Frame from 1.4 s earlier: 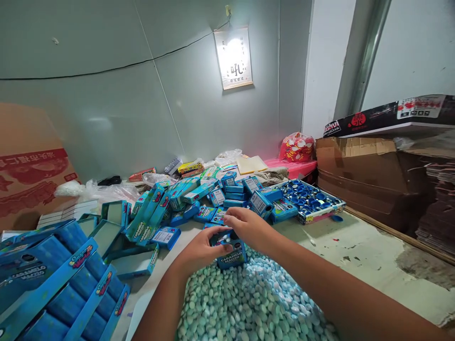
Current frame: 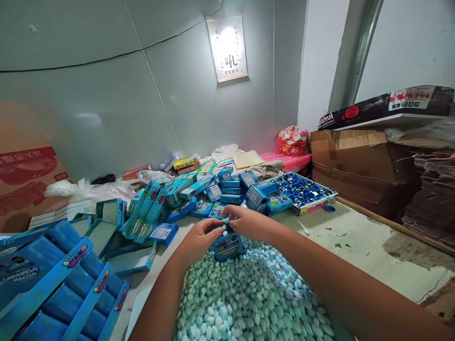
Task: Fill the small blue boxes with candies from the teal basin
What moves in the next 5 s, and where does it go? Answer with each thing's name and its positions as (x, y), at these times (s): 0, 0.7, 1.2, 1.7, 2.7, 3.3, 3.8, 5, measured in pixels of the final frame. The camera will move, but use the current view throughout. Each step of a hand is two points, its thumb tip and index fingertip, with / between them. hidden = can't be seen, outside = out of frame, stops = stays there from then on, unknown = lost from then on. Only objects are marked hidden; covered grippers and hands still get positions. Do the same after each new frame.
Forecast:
small blue candy box: (227, 244) (226, 247) (227, 247) (230, 231) (227, 237) (227, 246) stops
right hand: (232, 228)/(222, 222) (224, 230)/(221, 227) (232, 228)/(221, 225) (221, 287)/(209, 277) (221, 298)/(218, 299) (224, 227)/(225, 229) (227, 229)/(221, 221) (224, 231)/(223, 235)

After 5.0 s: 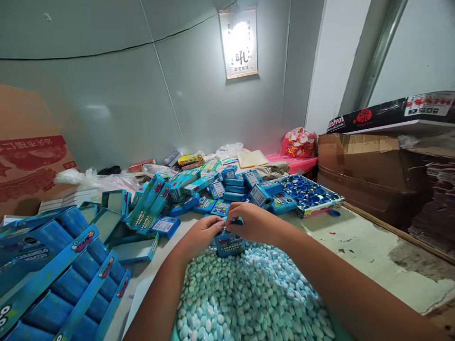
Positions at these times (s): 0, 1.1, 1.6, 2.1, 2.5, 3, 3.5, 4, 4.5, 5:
left hand: (227, 223)/(229, 229) (227, 231)/(226, 233) (230, 233)/(227, 232) (225, 226)/(228, 231) (226, 222)/(228, 230) (227, 223)/(230, 226) (232, 245)/(232, 228) stops

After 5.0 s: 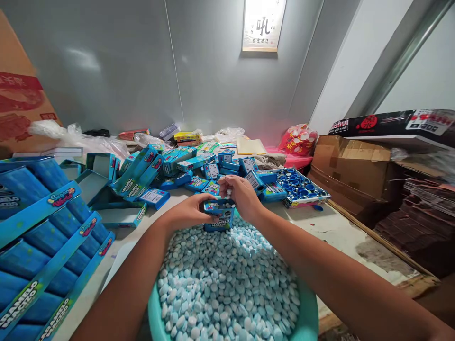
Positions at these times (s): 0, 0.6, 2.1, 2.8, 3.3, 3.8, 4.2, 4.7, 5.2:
small blue candy box: (219, 216) (219, 217) (142, 205) (134, 249) (134, 249) (134, 249) (148, 227) (143, 227) (148, 227)
left hand: (221, 221)/(223, 205) (220, 220)/(223, 205) (144, 204)/(140, 188) (100, 235)/(134, 219) (111, 217)/(128, 222) (122, 243)/(137, 224) (148, 237)/(148, 222) (144, 244)/(157, 231) (144, 243)/(159, 229)
right hand: (225, 178)/(220, 185) (224, 179)/(216, 190) (207, 246)/(203, 224) unknown

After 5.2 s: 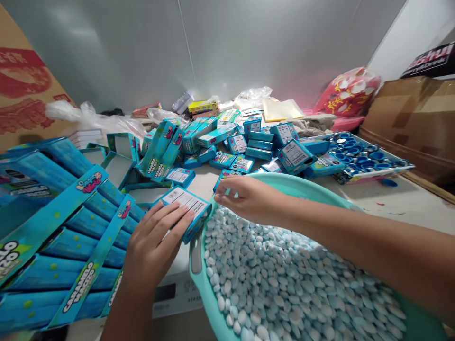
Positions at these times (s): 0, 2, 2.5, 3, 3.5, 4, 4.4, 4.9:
small blue candy box: (182, 212) (169, 229) (169, 229) (170, 230) (170, 225) outside outside outside
left hand: (180, 227)/(197, 216) (148, 209)/(146, 201) (148, 211)/(148, 204) (184, 228)/(183, 213) (184, 222)/(169, 202) (9, 195)/outside outside (36, 188)/outside
right hand: (214, 196)/(218, 202) (239, 260)/(232, 250) (238, 286)/(234, 281) (231, 272)/(220, 274) (240, 334)/(225, 310) (242, 313)/(215, 304) (240, 294)/(211, 285) (242, 312)/(207, 287)

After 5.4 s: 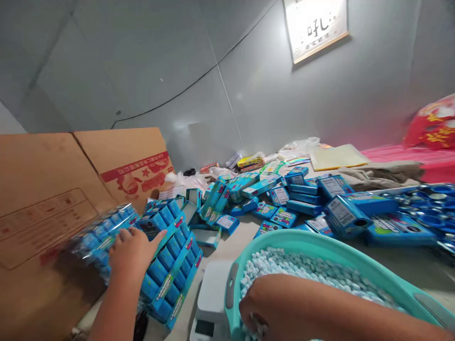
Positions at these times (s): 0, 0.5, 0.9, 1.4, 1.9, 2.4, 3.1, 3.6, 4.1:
small blue candy box: (227, 224) (231, 227) (239, 213) (255, 241) (253, 228) (260, 243) (276, 267) (272, 267) (276, 272)
handful of pale blue candies: hidden hidden hidden hidden hidden (284, 281) (286, 243) (263, 232) (265, 238)
left hand: (164, 227)/(141, 229) (239, 226)/(240, 217) (243, 222)/(238, 200) (250, 227)/(248, 226) (244, 229)/(231, 210) (261, 254)/(256, 235) (273, 268)/(261, 234) (285, 276)/(286, 265) (293, 281)/(293, 271)
right hand: outside/(252, 340) (275, 299)/(272, 291) (271, 277)/(269, 253) outside/(275, 283) (281, 316)/(270, 272) (282, 299)/(273, 280) (264, 237)/(273, 231) (248, 218)/(257, 215) (255, 223)/(259, 224)

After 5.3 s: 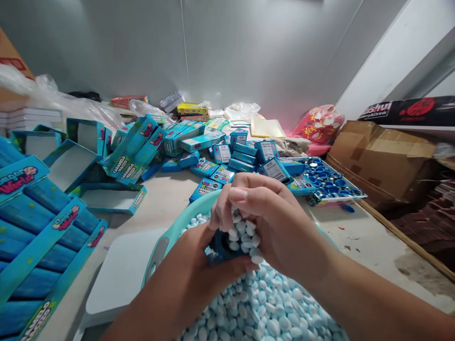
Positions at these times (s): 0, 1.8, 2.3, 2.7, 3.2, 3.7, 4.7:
small blue candy box: (227, 248) hidden hidden hidden (224, 238) stops
handful of pale blue candies: (243, 235) (240, 219) (232, 221) (247, 211) (235, 222) (233, 224) hidden
right hand: (222, 191)/(240, 219) (208, 245)/(193, 217) (221, 257)/(185, 212) (239, 217)/(201, 203) (245, 212)/(241, 216) (241, 216)/(245, 231) (237, 217)/(220, 228)

